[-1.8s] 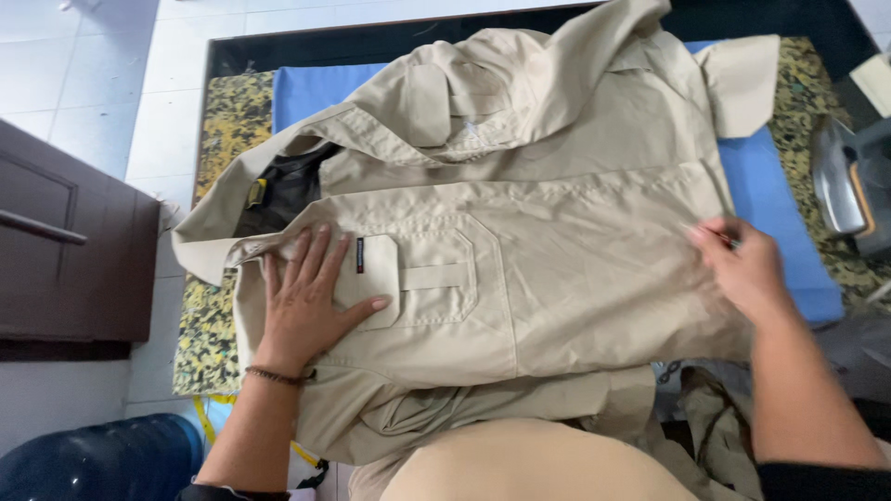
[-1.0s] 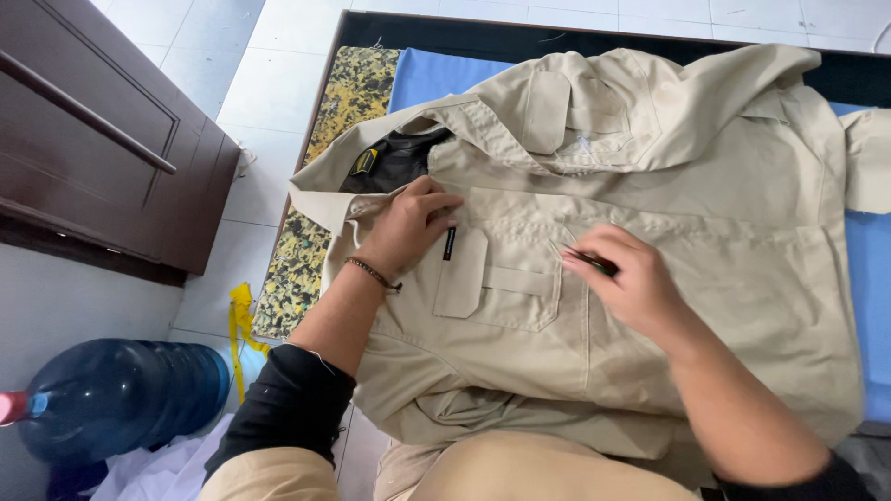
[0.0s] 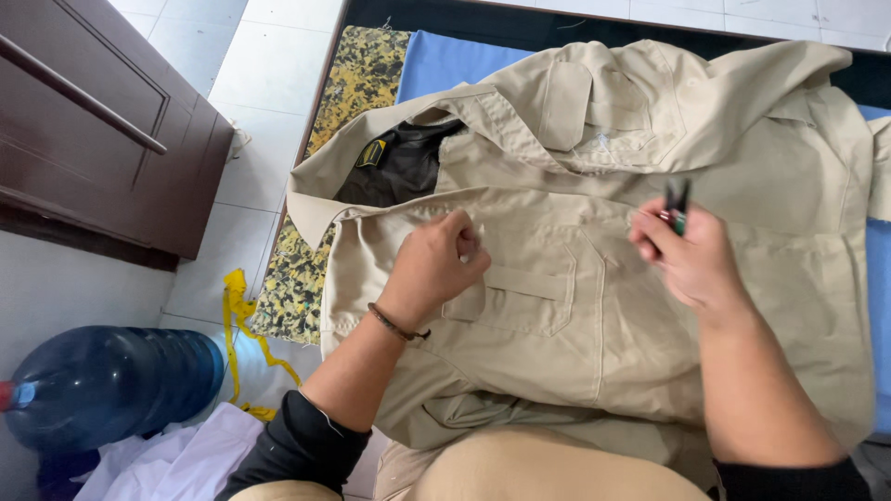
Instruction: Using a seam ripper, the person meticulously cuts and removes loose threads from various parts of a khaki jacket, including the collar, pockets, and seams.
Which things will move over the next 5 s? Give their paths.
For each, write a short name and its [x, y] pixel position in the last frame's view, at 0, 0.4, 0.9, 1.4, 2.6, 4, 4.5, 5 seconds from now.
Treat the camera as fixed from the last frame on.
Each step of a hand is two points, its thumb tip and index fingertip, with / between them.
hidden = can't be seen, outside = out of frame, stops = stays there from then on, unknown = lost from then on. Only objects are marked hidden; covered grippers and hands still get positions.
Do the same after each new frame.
khaki jacket: [592, 248] [594, 245] [602, 245] [601, 248] [601, 261] stops
small black thread snips: [677, 209] [783, 334] [531, 317] [530, 319] [515, 202] [536, 281] [526, 279] [543, 277]
left hand: [474, 262]/[464, 256] [478, 266]/[468, 276] [449, 258]/[448, 255] [446, 244]/[459, 236] [480, 285]/[482, 283] [493, 291]/[485, 286] [489, 292]/[485, 286] [482, 282]/[482, 279]
right hand: [640, 225]/[644, 229] [750, 322]/[736, 308] [533, 318]/[511, 289] [529, 324]/[512, 291] [485, 212]/[501, 187] [519, 288]/[527, 274] [517, 288]/[523, 274] [526, 278]/[531, 268]

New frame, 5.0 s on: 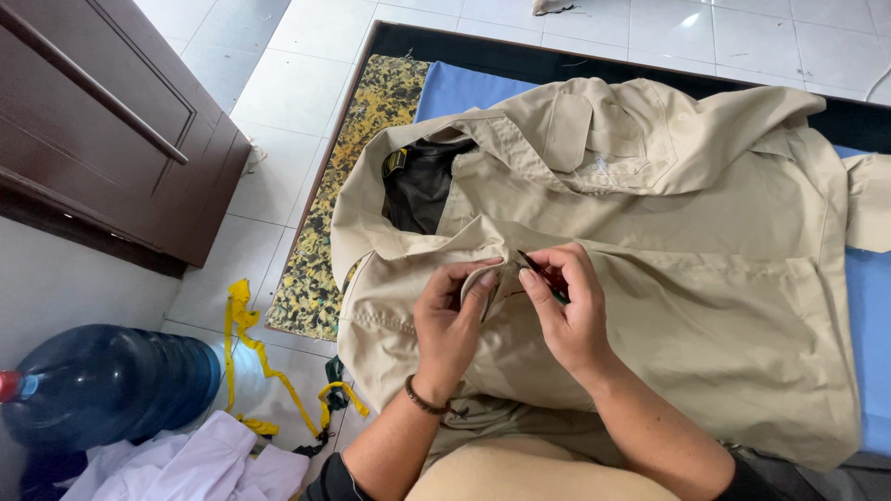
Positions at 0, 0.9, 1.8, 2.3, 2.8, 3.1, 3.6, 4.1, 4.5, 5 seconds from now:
small black thread snips: [543, 276] [532, 271] [521, 269] [520, 265] [550, 255] [577, 223] [536, 272] [534, 273] [522, 268] [541, 263]
left hand: [487, 280]/[487, 278] [478, 267]/[475, 262] [477, 267]/[475, 263] [479, 268]/[477, 264] [468, 263]/[469, 262] [465, 264]/[466, 263] [466, 264]/[467, 262] stops
right hand: [528, 275]/[533, 268] [520, 277]/[527, 260] [514, 275]/[519, 266] [514, 268]/[517, 261] [512, 260]/[518, 263] [553, 224]/[547, 242] [517, 275]/[522, 262] [520, 274]/[526, 267] [514, 274]/[520, 269] [505, 264]/[520, 256]

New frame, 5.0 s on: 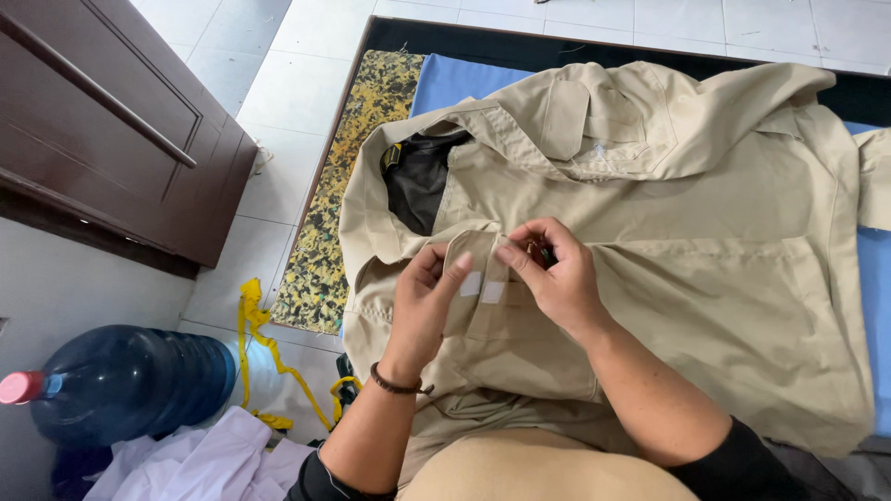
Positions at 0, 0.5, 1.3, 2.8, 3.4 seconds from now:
small black thread snips: [537, 252] [538, 247] [537, 273] [544, 271] [546, 266]
left hand: [468, 257]/[466, 259] [494, 296]/[475, 287] [495, 289]/[480, 284] [474, 285]/[461, 265] [488, 289]/[490, 287]
right hand: [501, 253]/[516, 245] [502, 259]/[511, 250] [520, 283]/[527, 256] [519, 278]/[513, 288] [507, 281]/[519, 274]

